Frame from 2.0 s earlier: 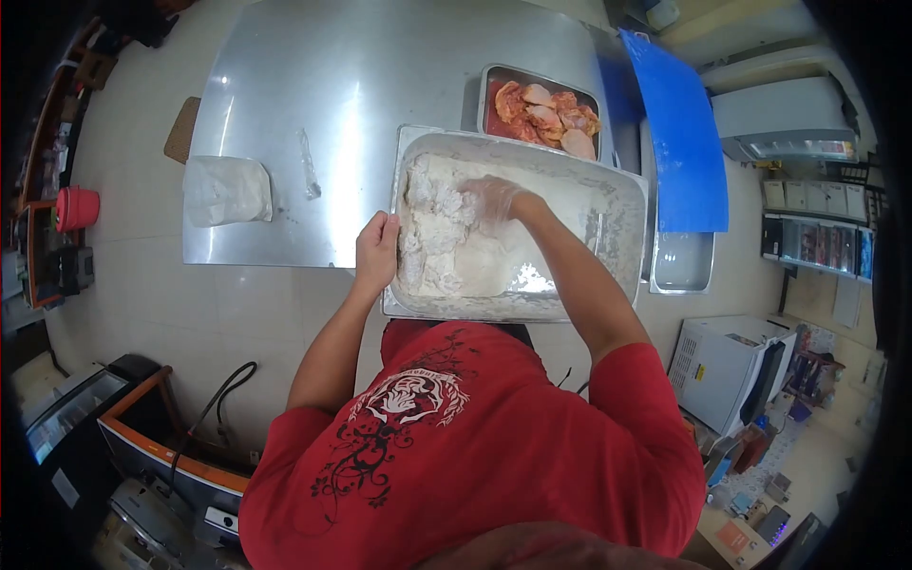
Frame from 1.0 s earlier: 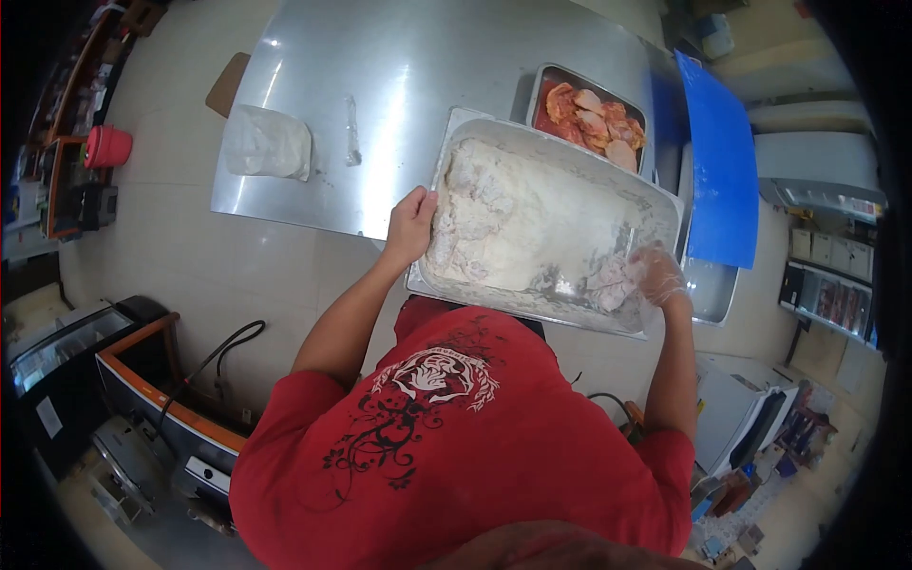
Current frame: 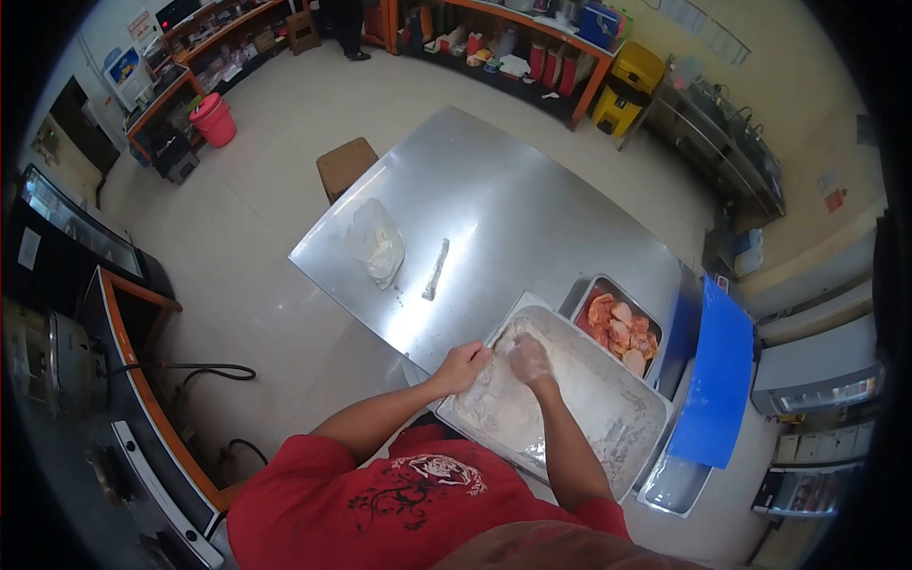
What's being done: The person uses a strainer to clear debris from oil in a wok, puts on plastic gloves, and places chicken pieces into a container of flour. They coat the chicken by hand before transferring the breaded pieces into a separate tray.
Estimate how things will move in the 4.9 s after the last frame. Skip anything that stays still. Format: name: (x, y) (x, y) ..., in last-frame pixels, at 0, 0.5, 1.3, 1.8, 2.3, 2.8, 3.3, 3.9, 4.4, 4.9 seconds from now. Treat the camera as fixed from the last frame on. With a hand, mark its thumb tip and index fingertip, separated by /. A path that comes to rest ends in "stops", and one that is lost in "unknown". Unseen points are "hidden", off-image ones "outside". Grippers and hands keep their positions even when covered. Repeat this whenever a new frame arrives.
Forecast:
floured chicken piece: (513, 345) (523, 341) (597, 448) stops
floured chicken piece: (507, 381) (507, 381) (507, 381) (507, 381) (523, 399) (602, 423) stops
floured chicken piece: (491, 389) (491, 389) (491, 389) (491, 389) (491, 389) (485, 392) (606, 419) hidden hidden hidden
right hand: (515, 348)/(516, 342) (529, 349)/(538, 341) (590, 381)/(591, 372) (598, 411)/(610, 392) (532, 395)/(545, 385) (482, 380)/(495, 375) (543, 404)/(557, 387) (581, 429)/(590, 413) (514, 355)/(535, 348) (522, 353)/(537, 337)

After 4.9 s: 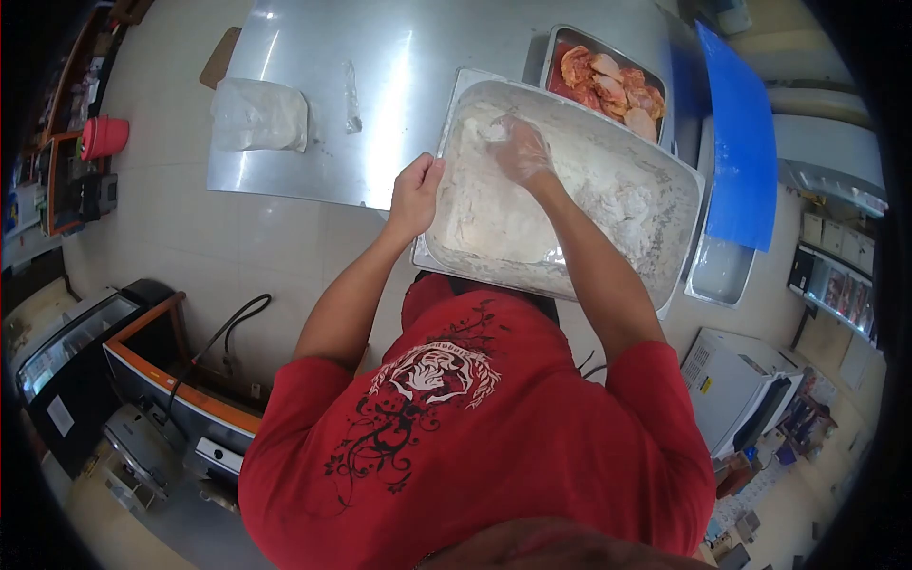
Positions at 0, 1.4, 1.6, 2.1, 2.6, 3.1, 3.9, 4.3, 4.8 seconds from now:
marinated chicken piece: (641, 124) (641, 124) (641, 124) (641, 124) (641, 124) (644, 112) (638, 108) (664, 93) (483, 209)
small marinated chicken piece: hidden hidden hidden hidden hidden hidden (635, 123) (665, 127) (571, 197)
right hand: (490, 147)/(503, 121) (455, 214)/(461, 188) (469, 215)/(468, 189) (626, 230)/(623, 210) (655, 136)/(659, 136) (639, 116)/(647, 89) (638, 105)/(630, 79) (662, 109)/(653, 81) (610, 79)/(608, 49)

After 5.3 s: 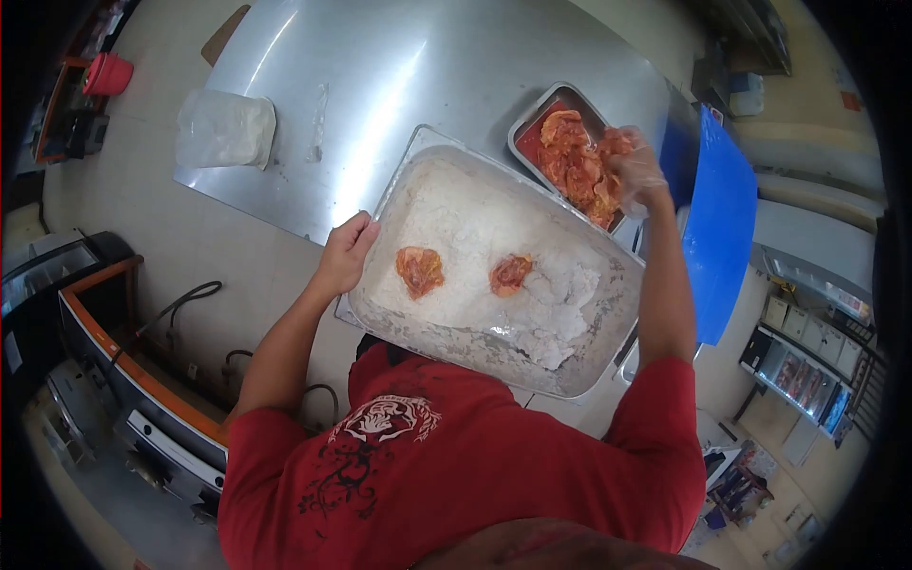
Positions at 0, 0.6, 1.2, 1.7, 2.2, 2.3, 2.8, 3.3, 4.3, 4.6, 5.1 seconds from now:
large steel flour pan: (493, 265) (487, 267) (485, 267) (497, 265) (494, 265) (494, 265) (496, 265) (501, 266) (495, 264) (496, 265) (523, 272)
pale-skinned marinated chicken pieces: (614, 150) (442, 249) (442, 249) (442, 249) (442, 249) (442, 249) (442, 249) (442, 249) hidden hidden hidden
orange marinated chicken pieces: (561, 134) (554, 136) (606, 139) (412, 238) (412, 238) (412, 238) (412, 238) hidden hidden hidden hidden
handful of marinated chicken: hidden hidden (583, 190) (583, 190) (573, 173) (576, 172) (607, 162) (414, 234) stops
marinated chicken piece: hidden hidden hidden hidden hidden hidden (598, 209) (599, 202) (599, 189) (609, 173) (448, 299)
left hand: (377, 225)/(368, 242) (377, 225)/(367, 241) (377, 226)/(366, 241) (377, 224)/(367, 242) (377, 224)/(366, 242) (377, 224)/(366, 242) (377, 224)/(367, 242) (377, 224)/(368, 241) (377, 223)/(368, 241) (377, 225)/(368, 240) (328, 213)/(341, 209)
right hand: (605, 161)/(606, 138) (560, 160)/(554, 115) (600, 153)/(596, 120) (570, 182)/(571, 138) (584, 187)/(583, 162) (590, 180)/(585, 162) (627, 163)/(620, 147) (584, 188)/(577, 167) (604, 197)/(600, 173) (610, 182)/(609, 166) (463, 274)/(466, 239)

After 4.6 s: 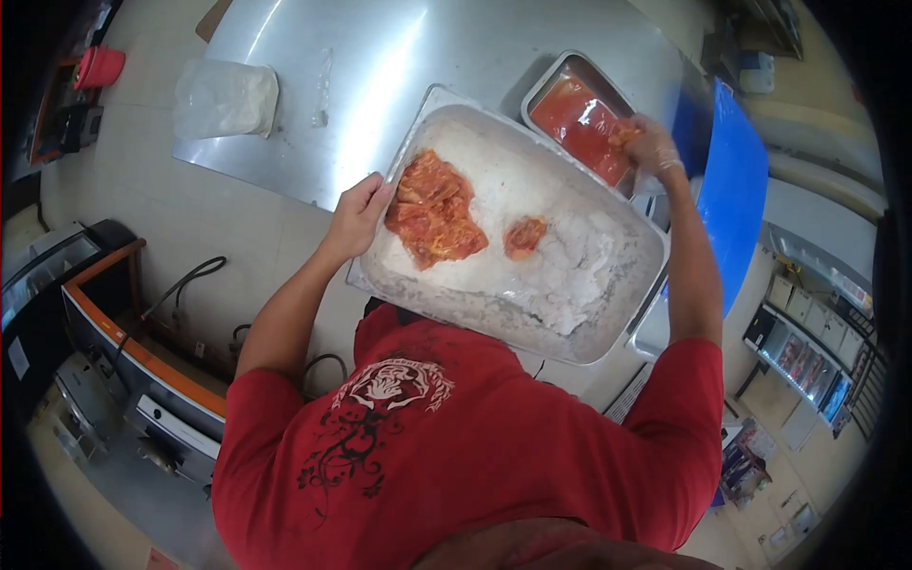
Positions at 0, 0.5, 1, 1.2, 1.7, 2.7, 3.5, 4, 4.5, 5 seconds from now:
large steel flour pan: (510, 228) (538, 236) (538, 236) (538, 236) hidden hidden hidden hidden hidden hidden
marinated chicken piece: (626, 138) (466, 261) hidden hidden hidden hidden hidden hidden hidden hidden
left hand: (389, 186)/(380, 203) (341, 173)/(354, 168) (639, 460)/(648, 457) (646, 477)/(649, 476) (627, 504)/(628, 503) (631, 506)/(627, 508) (631, 503)/(629, 502) (629, 503)/(625, 505) (626, 514)/(626, 512) (627, 513)/(627, 512)
right hand: (626, 147)/(625, 132) (482, 235)/(485, 199) (696, 427)/(696, 407) (680, 465)/(683, 453) (625, 516)/(625, 509) (609, 488)/(608, 484) (645, 477)/(643, 473) (653, 470)/(650, 465) (654, 464)/(652, 458) (650, 463)/(648, 457)

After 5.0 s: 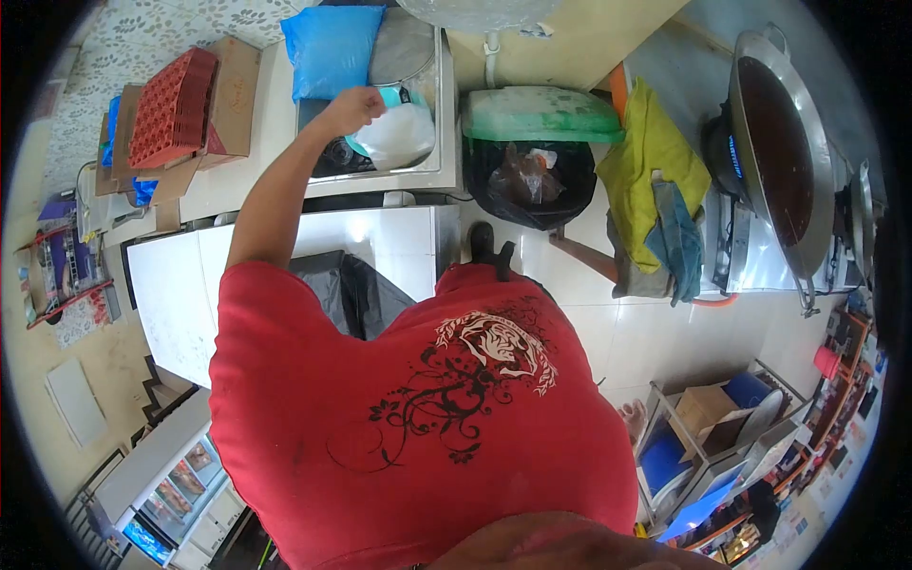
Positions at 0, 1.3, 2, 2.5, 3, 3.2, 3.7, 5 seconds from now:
clear plastic bag: (395, 130) (372, 95) (355, 74) (356, 102) (363, 88) (362, 109) (285, 57) (268, 55)
left hand: (389, 111)/(383, 113) (344, 65)/(345, 71) (334, 78)/(334, 95) (342, 74)/(335, 88) (351, 72)/(352, 72) (353, 76)/(344, 73) (312, 43)/(295, 38) (233, 64)/(235, 39)
right hand: (639, 400)/(638, 399) (664, 402)/(664, 398) (704, 338)/(712, 321) (699, 331)/(707, 313) (695, 353)/(704, 337) (694, 355)/(702, 340) (703, 365)/(711, 350) (686, 402)/(693, 389)

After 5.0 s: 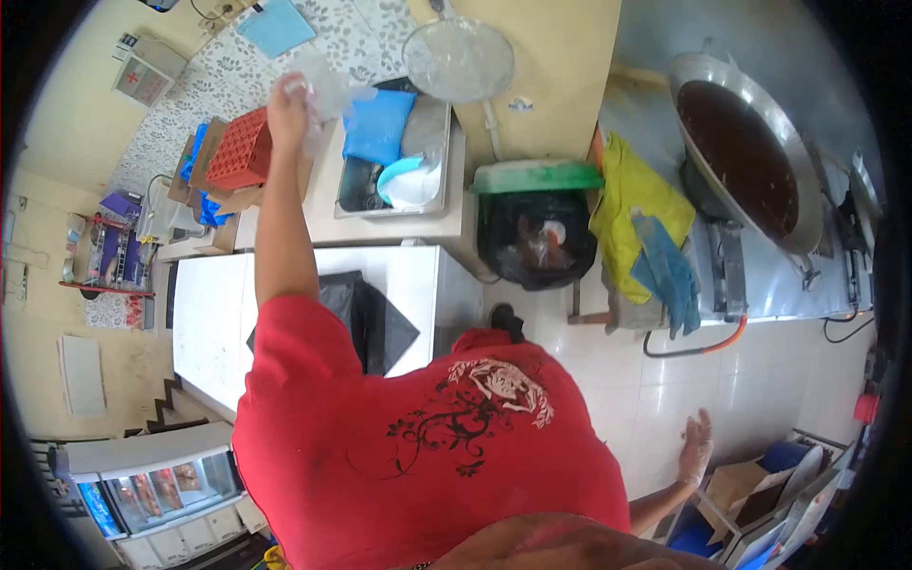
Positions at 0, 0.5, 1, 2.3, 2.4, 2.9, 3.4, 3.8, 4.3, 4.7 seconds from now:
clear plastic bag: (326, 94) (635, 289) (695, 401) (771, 437) (773, 419) (782, 460) (808, 429) (826, 426) (810, 389) (824, 373)
left hand: (308, 93)/(310, 81) (612, 315)/(637, 291) (717, 392)/(714, 381) (757, 466)/(758, 459) (764, 458)/(765, 449) (795, 462)/(797, 457) (815, 401)/(817, 393) (835, 411)/(835, 409) (811, 381)/(813, 367) (832, 367)/(827, 366)
right hand: (691, 424)/(699, 412) (691, 423)/(702, 405) (691, 477)/(699, 460) (763, 487)/(766, 475) (761, 499)/(765, 488) (777, 497)/(777, 487) (813, 458)/(812, 452) (830, 452)/(828, 446) (848, 441)/(848, 434) (853, 431)/(851, 426)

